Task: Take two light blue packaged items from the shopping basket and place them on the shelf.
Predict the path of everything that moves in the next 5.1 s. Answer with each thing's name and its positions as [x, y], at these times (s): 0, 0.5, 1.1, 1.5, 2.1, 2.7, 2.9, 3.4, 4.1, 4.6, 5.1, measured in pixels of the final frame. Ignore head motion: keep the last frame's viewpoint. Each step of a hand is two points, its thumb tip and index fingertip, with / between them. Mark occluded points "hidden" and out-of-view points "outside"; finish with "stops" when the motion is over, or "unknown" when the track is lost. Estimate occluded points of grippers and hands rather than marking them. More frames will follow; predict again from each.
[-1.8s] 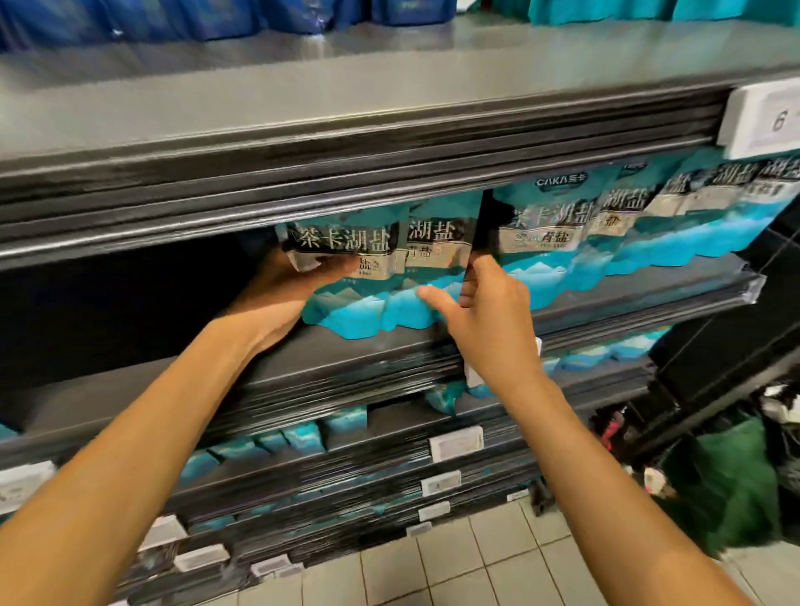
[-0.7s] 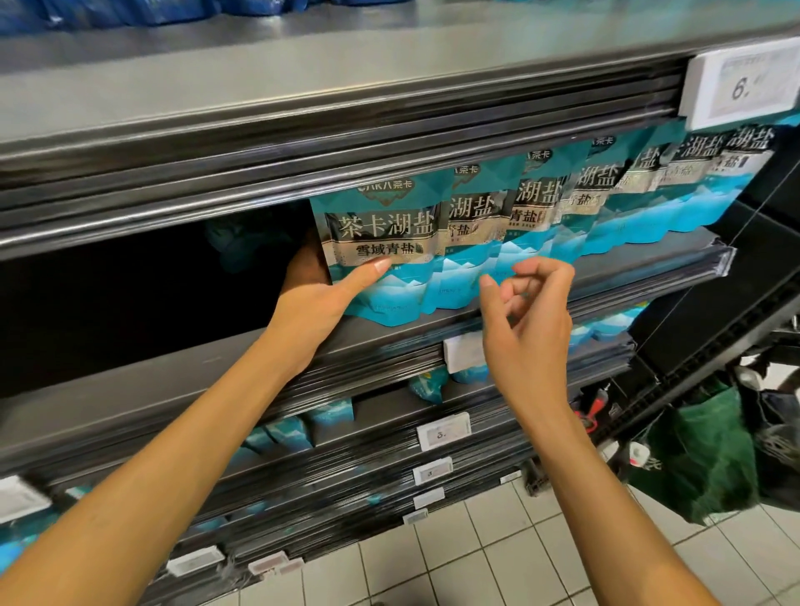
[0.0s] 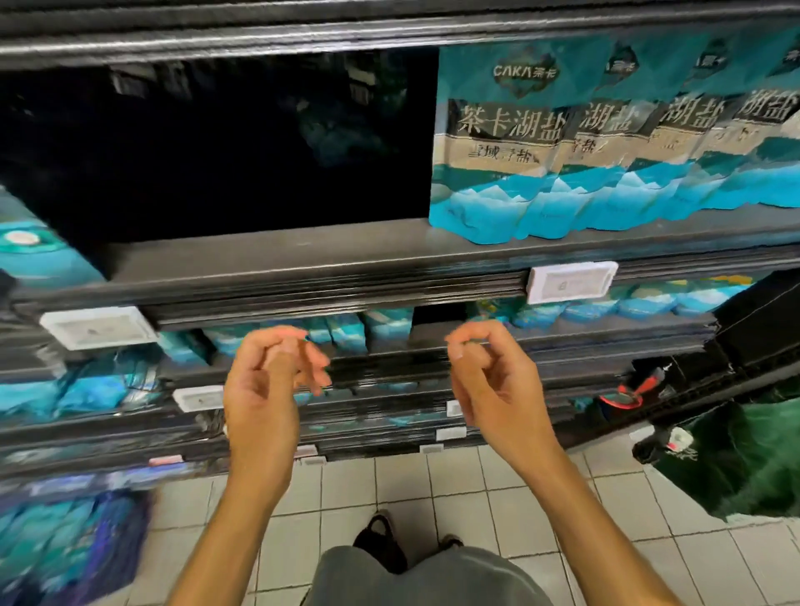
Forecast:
light blue salt pouch: hidden hidden hidden hidden hidden [63, 547] [63, 547] [63, 547] [52, 527] [43, 564] outside
light blue salt pouch: hidden hidden hidden hidden hidden [84, 538] [84, 538] [84, 538] [82, 529] [57, 550] outside
left hand: [291, 342]/[307, 340] [191, 551]/[210, 539] outside outside outside outside outside outside outside outside outside
right hand: [459, 343]/[453, 349] [387, 489]/[380, 498] outside outside outside outside outside outside [22, 547]/[79, 528] outside/[14, 562] outside

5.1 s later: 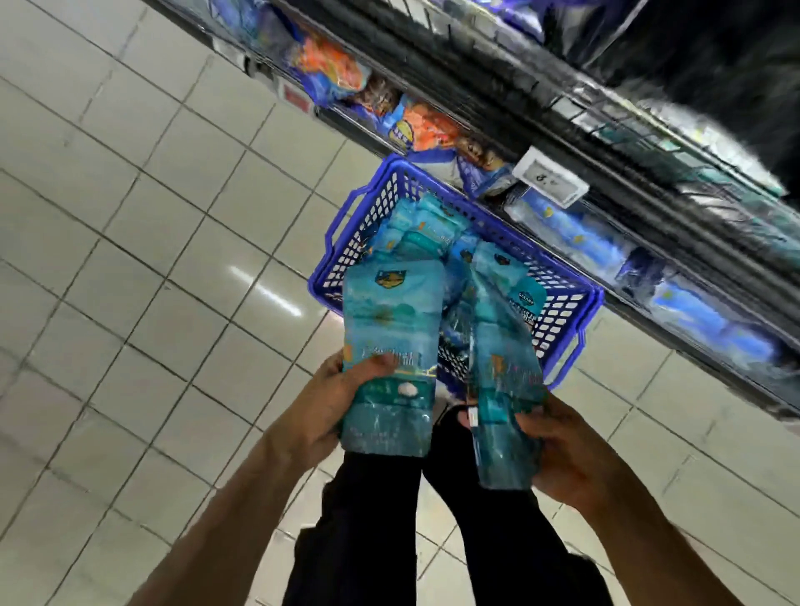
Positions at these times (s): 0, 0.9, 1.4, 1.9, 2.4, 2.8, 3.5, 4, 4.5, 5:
light blue salt pouch: [391, 356] outside outside hidden hidden hidden hidden hidden hidden hidden

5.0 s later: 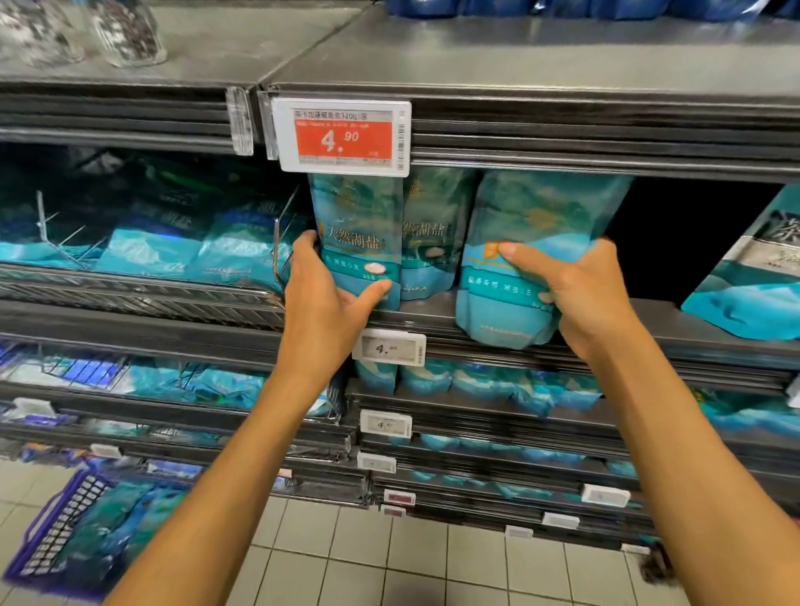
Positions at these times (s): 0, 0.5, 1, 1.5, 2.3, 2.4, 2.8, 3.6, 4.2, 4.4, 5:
light blue salt pouch: [531, 256] [506, 226] [497, 234] [497, 243] [484, 263] stops
left hand: [385, 279]/[317, 232] [386, 282]/[322, 236] [384, 277]/[319, 230] [380, 291]/[324, 242] [274, 524]/[287, 520] [256, 586]/[272, 579] outside outside outside outside outside
right hand: [501, 254]/[507, 252] [476, 204]/[490, 194] [437, 248]/[458, 246] [449, 274]/[470, 255] [418, 536]/[419, 544] [409, 588]/[412, 595] outside outside outside outside [9, 543]/outside

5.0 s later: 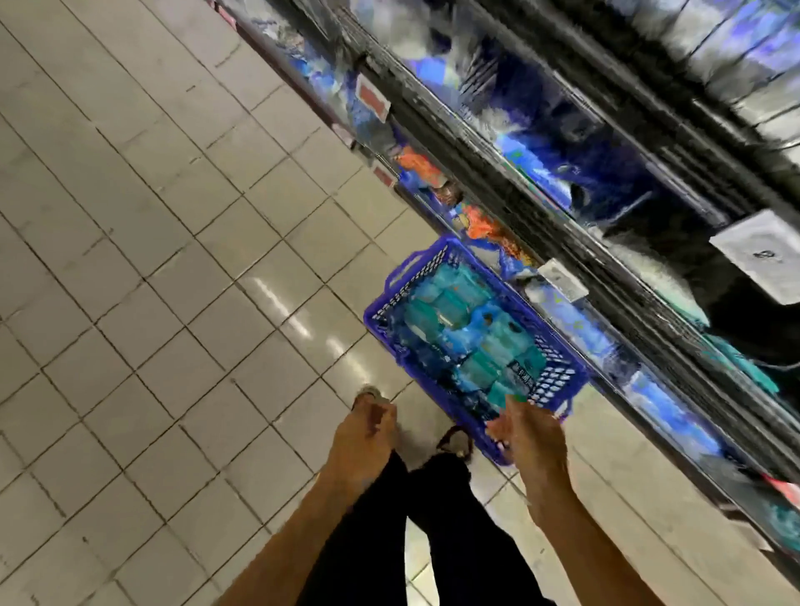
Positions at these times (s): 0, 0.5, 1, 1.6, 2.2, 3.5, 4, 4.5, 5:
light blue salt pouch: [426, 310] [427, 307] [427, 311] [407, 392] outside hidden hidden hidden hidden
light blue salt pouch: [459, 294] [459, 294] [456, 299] [511, 449] outside hidden hidden hidden hidden
left hand: [389, 409]/[395, 416] [425, 314]/[405, 295] [436, 328]/[432, 315] [410, 431]/[410, 409] outside unknown
right hand: [507, 398]/[495, 413] [457, 302]/[467, 315] [442, 310]/[442, 309] [524, 439]/[502, 424] outside unknown

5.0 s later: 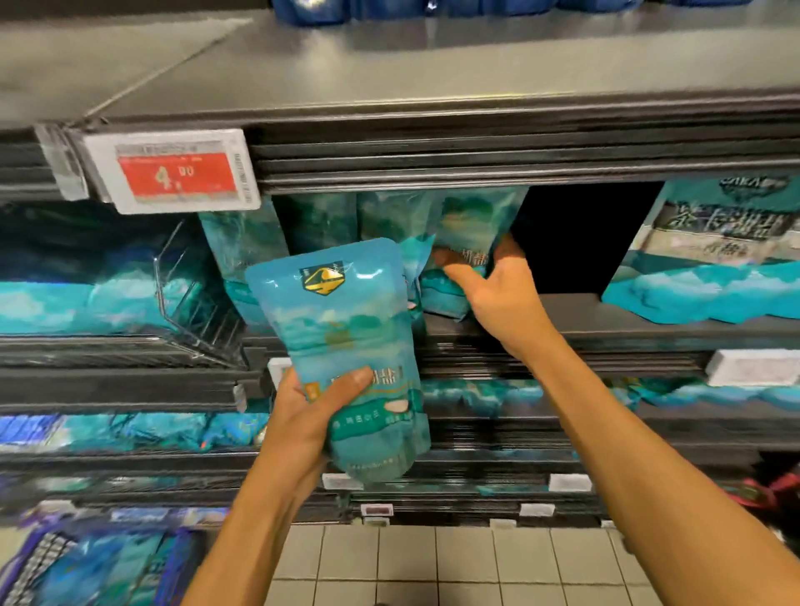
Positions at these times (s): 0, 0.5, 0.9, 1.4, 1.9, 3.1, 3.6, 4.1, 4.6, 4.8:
light blue salt pouch: [350, 359] [367, 341] [361, 356] [477, 414] [629, 303] [507, 245] [507, 245] hidden hidden hidden
left hand: [366, 380]/[364, 345] [391, 361]/[383, 326] [383, 376]/[380, 342] [486, 432]/[476, 392] [419, 375]/[431, 369] [332, 398]/[354, 396] [275, 498]/[296, 500] outside outside outside
right hand: [441, 260]/[449, 242] [431, 246]/[430, 224] [446, 254]/[443, 238] [448, 460]/[450, 401] [567, 313]/[593, 283] [503, 319]/[537, 284] [397, 507]/[399, 507] outside outside outside

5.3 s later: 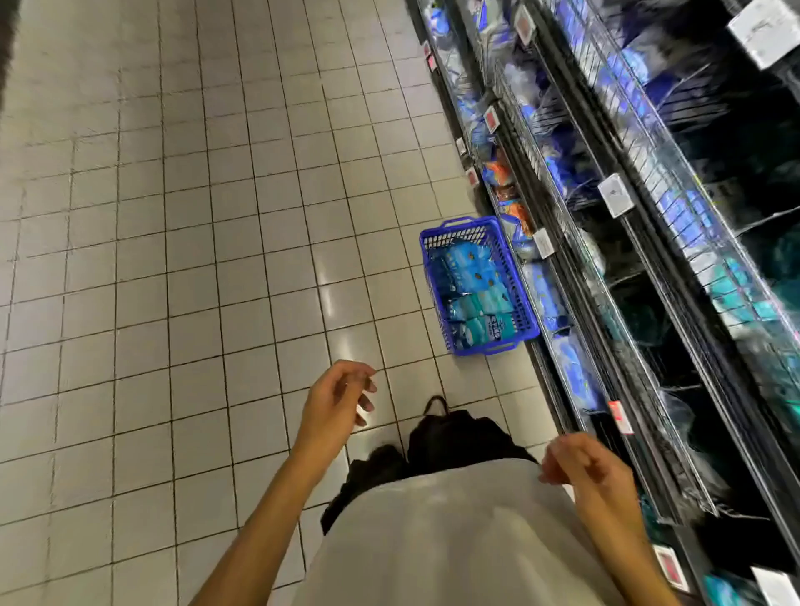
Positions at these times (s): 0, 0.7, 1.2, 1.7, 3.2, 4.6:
light blue salt pouch: [479, 305] [479, 305] [479, 305] [489, 302] [478, 258] outside
teal CAKA salt pouch with black band: [488, 329] [488, 329] [488, 329] [491, 324] [498, 298] outside
left hand: [359, 375]/[375, 376] [455, 182]/[467, 191] [473, 257]/[470, 263] [478, 300]/[473, 288] [470, 256]/[476, 262] outside
right hand: [553, 447]/[548, 458] [548, 276]/[538, 277] [492, 307]/[487, 307] [476, 324]/[480, 336] [484, 297]/[490, 299] outside

